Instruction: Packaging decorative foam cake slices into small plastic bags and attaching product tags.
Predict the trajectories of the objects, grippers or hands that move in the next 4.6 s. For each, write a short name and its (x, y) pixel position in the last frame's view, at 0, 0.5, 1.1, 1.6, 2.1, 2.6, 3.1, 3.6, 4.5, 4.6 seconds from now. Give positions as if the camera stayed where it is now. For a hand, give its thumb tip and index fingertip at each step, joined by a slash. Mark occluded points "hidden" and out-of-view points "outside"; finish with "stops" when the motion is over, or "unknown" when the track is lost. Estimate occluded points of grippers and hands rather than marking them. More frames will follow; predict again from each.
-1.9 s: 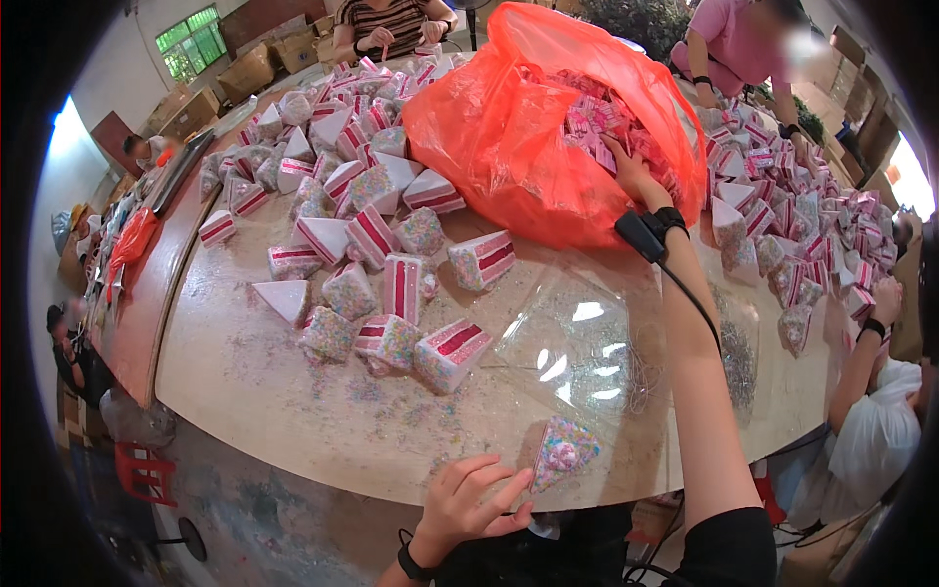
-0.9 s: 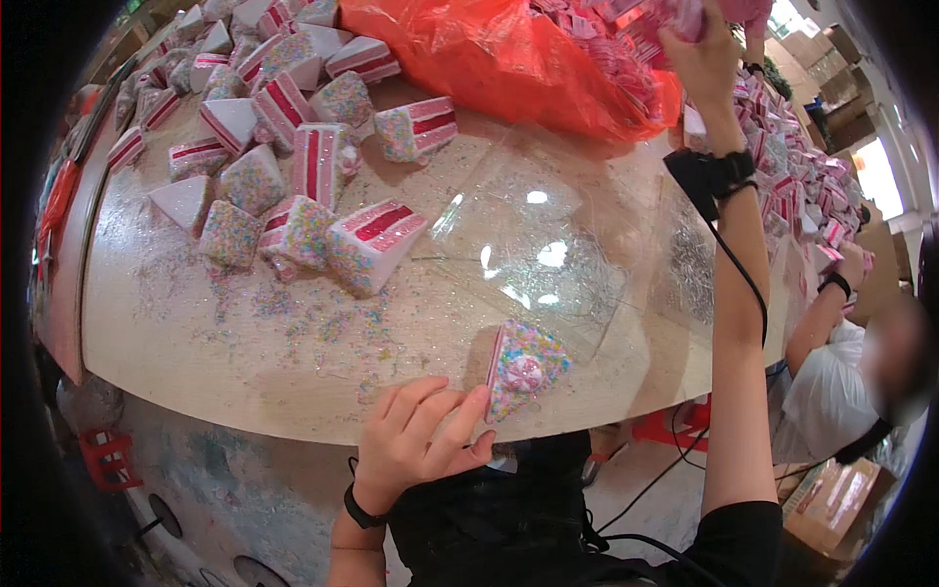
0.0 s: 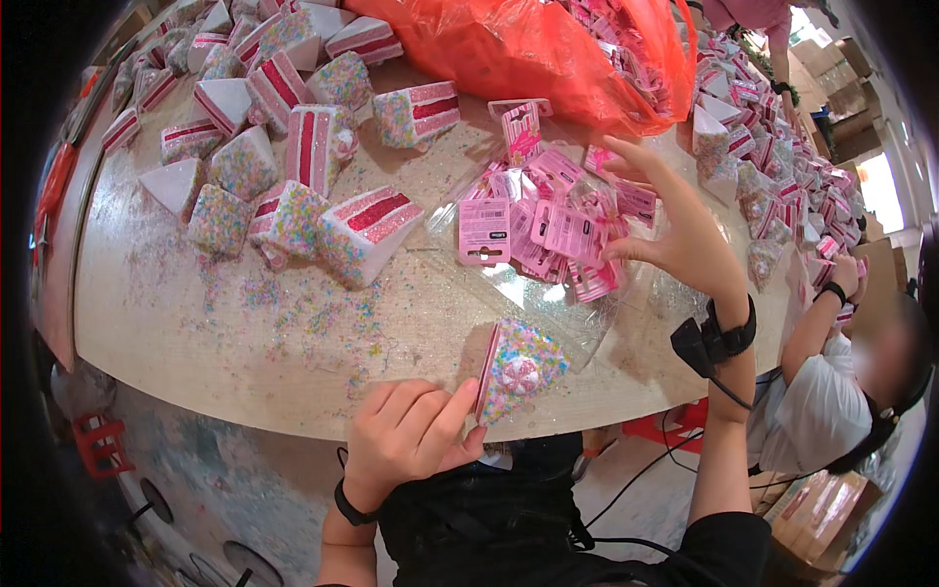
pink folded product tag: hidden hidden hidden (509, 169) (521, 431) (501, 496) (556, 507) (539, 471) (516, 437) (525, 433)
left hand: (472, 417)/(471, 382) (474, 411)/(477, 377) (473, 416)/(477, 384) (466, 418)/(464, 385) (479, 476)/(414, 424) (473, 486)/(495, 478) (527, 516)/(558, 488) (516, 482)/(545, 475) (507, 468)/(503, 413) (511, 468)/(510, 412)
right hand: (603, 248)/(610, 143) (622, 255)/(614, 214) (660, 251)/(654, 224) (529, 156)/(506, 138) (575, 428)/(560, 412) (643, 288)/(653, 268) (608, 313)/(605, 262) (629, 322)/(626, 283) (651, 301)/(656, 282) (648, 299)/(653, 280)

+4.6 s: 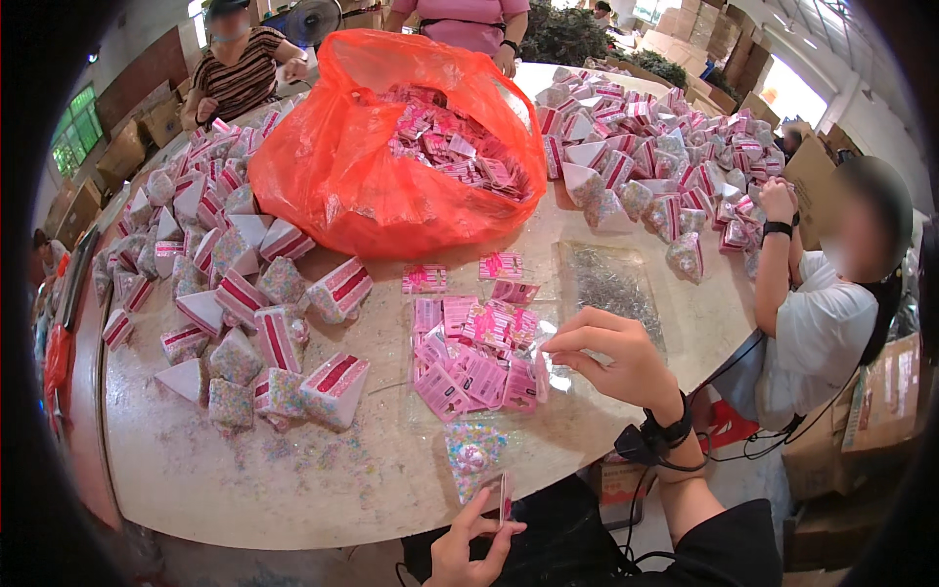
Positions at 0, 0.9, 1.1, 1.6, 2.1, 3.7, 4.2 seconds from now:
pink folded product tag: (505, 499) (532, 493) (540, 503) (545, 535) (531, 528) (538, 503) (533, 510)
left hand: (509, 530)/(481, 486) (527, 539)/(532, 496) (534, 549)/(536, 499) (520, 575)/(529, 550) (512, 569)/(514, 553) (555, 527)/(541, 528) (551, 548)/(546, 545)
right hand: (557, 361)/(548, 346) (564, 297)/(558, 279) (569, 308)/(556, 292) (626, 313)/(620, 275) (581, 315)/(572, 291) (593, 289)/(576, 274) (576, 297)/(570, 289)

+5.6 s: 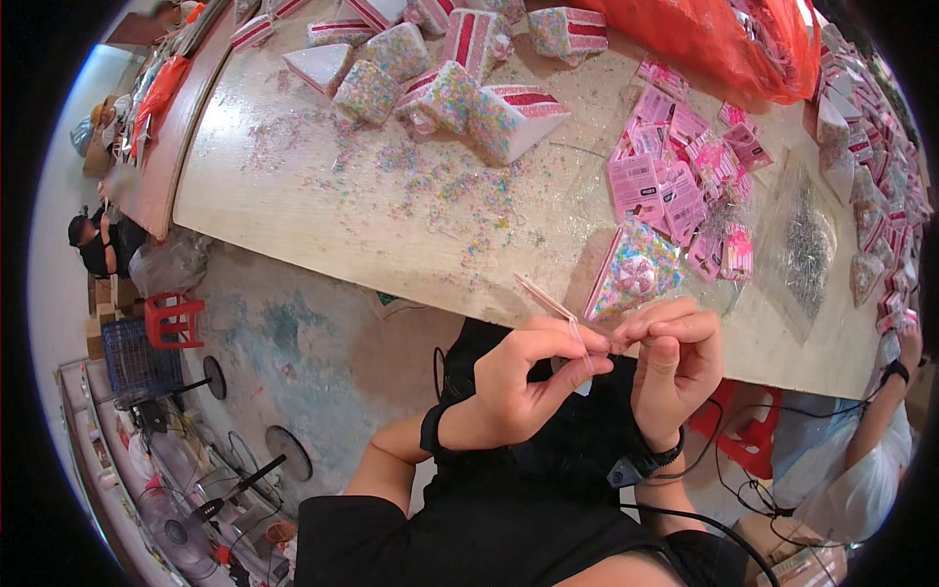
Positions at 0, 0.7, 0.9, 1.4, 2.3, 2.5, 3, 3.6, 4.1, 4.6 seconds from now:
pink folded product tag: (547, 301) (577, 291) (581, 294) (580, 299) hidden hidden (607, 396) (607, 404) (590, 463) (597, 455)
left hand: (587, 362)/(572, 341) (590, 356)/(562, 348) (593, 348)/(557, 357) (579, 355)/(570, 349) (580, 379)/(595, 364) (587, 382)/(595, 364) (581, 376)/(578, 353) (574, 378)/(583, 358) (558, 430)/(589, 419) (558, 413)/(585, 410)
right hand: (665, 342)/(659, 329) (612, 344)/(633, 330) (658, 338)/(662, 330) (614, 364)/(615, 330) (596, 397)/(614, 361) (596, 395)/(615, 357) (607, 372)/(605, 344) (593, 384)/(593, 372) (576, 447)/(579, 437) (588, 435)/(593, 430)

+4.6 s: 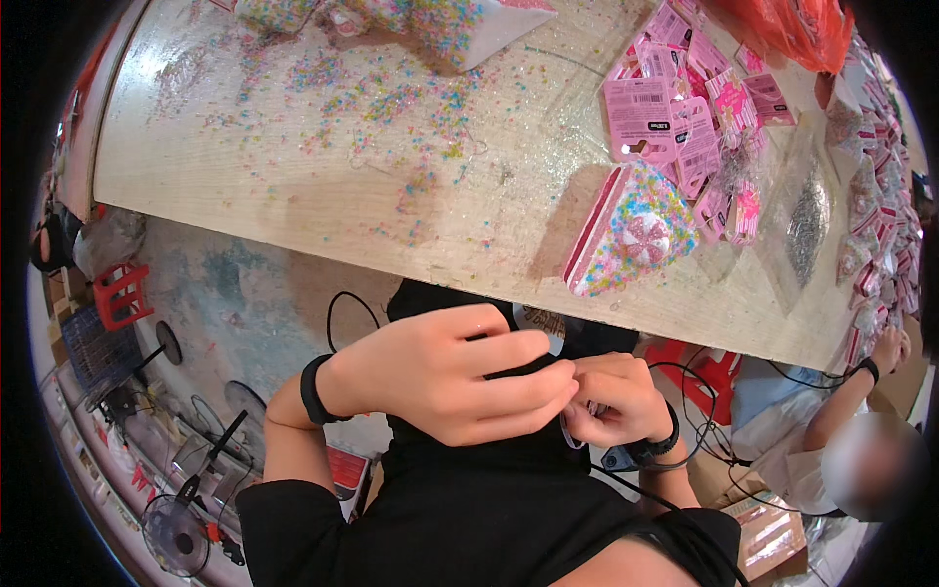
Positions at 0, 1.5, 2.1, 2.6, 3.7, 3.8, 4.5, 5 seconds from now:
foam cake slice with sprinkles: (632, 230) (609, 214) (605, 218) (603, 227) (598, 228) (599, 229) (597, 220) (595, 217)
pink folded product tag: (572, 431) (658, 337) (646, 303) (651, 309) (652, 306) (652, 301) (644, 288) (644, 280)
left hand: (529, 392)/(562, 391) (596, 277)/(623, 243) (610, 282)/(631, 253) (586, 274)/(634, 280) (604, 280)/(629, 270) (596, 284)/(628, 272) (596, 276)/(626, 262) (587, 277)/(615, 273)
right hand: (561, 407)/(567, 404) (665, 296)/(687, 290) (665, 283)/(677, 283) (657, 289)/(673, 283) (675, 280)/(686, 267) (667, 280)/(683, 269) (671, 264)/(678, 261) (666, 260)/(675, 255)

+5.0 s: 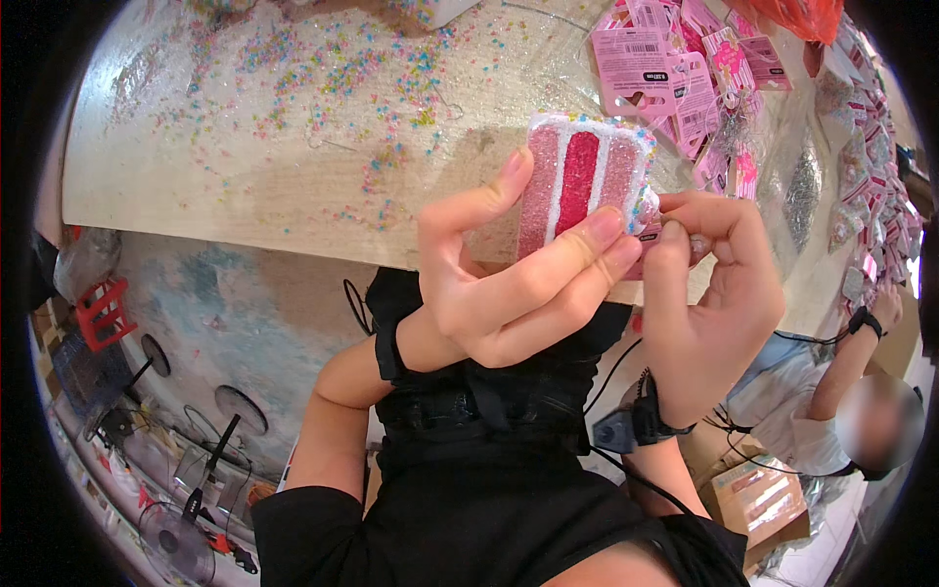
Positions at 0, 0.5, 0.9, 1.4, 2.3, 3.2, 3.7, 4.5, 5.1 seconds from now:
foam cake slice with sprinkles: (587, 185) (571, 184) (589, 230) (638, 207) stops
pink folded product tag: (646, 252) (648, 242) (669, 292) hidden hidden (653, 399) (639, 396) (636, 389) hidden
left hand: (583, 250)/(616, 246) (565, 251)/(601, 258) (587, 286)/(566, 252) (557, 394)/(580, 408) (586, 383)/(578, 378) (584, 377)/(622, 368) (560, 384)/(590, 387) (570, 388)/(587, 428) (503, 377)/(537, 374)
right hand: (669, 230)/(679, 224) (650, 222)/(665, 220) (710, 295)/(700, 293) (586, 402)/(591, 399) (593, 382)/(589, 375) (636, 363)/(622, 367) (586, 389)/(595, 372) (612, 432)/(602, 417) (563, 409)/(560, 388)

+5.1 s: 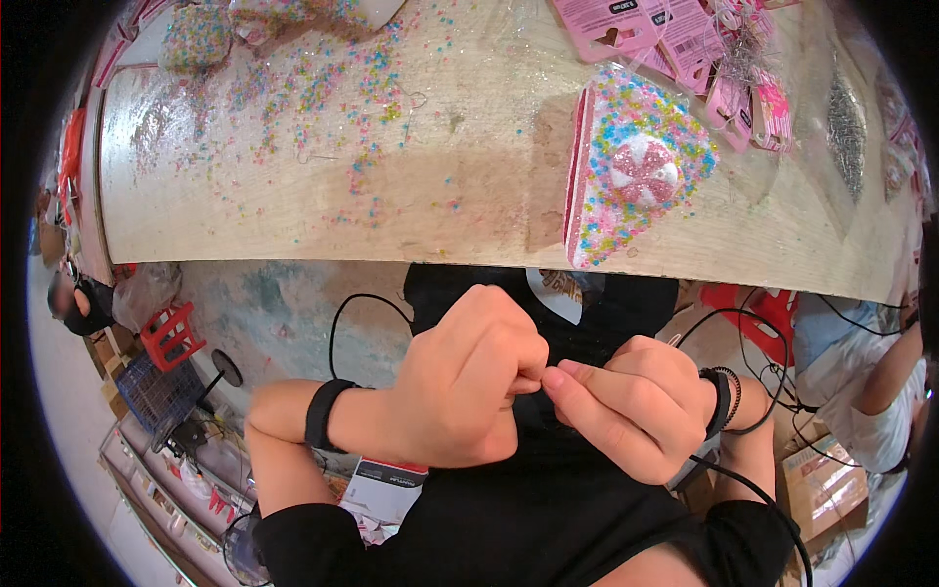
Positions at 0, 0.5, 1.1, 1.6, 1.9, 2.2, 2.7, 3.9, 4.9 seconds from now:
foam cake slice with sprinkles: (635, 164) (635, 164) (589, 165) (571, 169) (573, 167) (551, 173) (505, 246) hidden hidden
pink folded product tag: hidden hidden (677, 243) (647, 255) (648, 247) (657, 266) (565, 309) hidden hidden
left hand: (509, 364)/(532, 360) (572, 371)/(553, 311) (583, 213)/(604, 74) (550, 188)/(559, 62) (552, 196)/(547, 58) (567, 180)/(572, 81) (518, 248)/(521, 200) (476, 151)/(388, 74) (454, 153)/(435, 123)
right hand: (578, 396)/(560, 375) (669, 326)/(668, 319) (699, 236)/(689, 220) (672, 224)/(672, 216) (667, 217)/(668, 214) (654, 240)/(656, 226) (584, 327)/(582, 291) (878, 102)/(876, 90) (596, 346)/(582, 332)

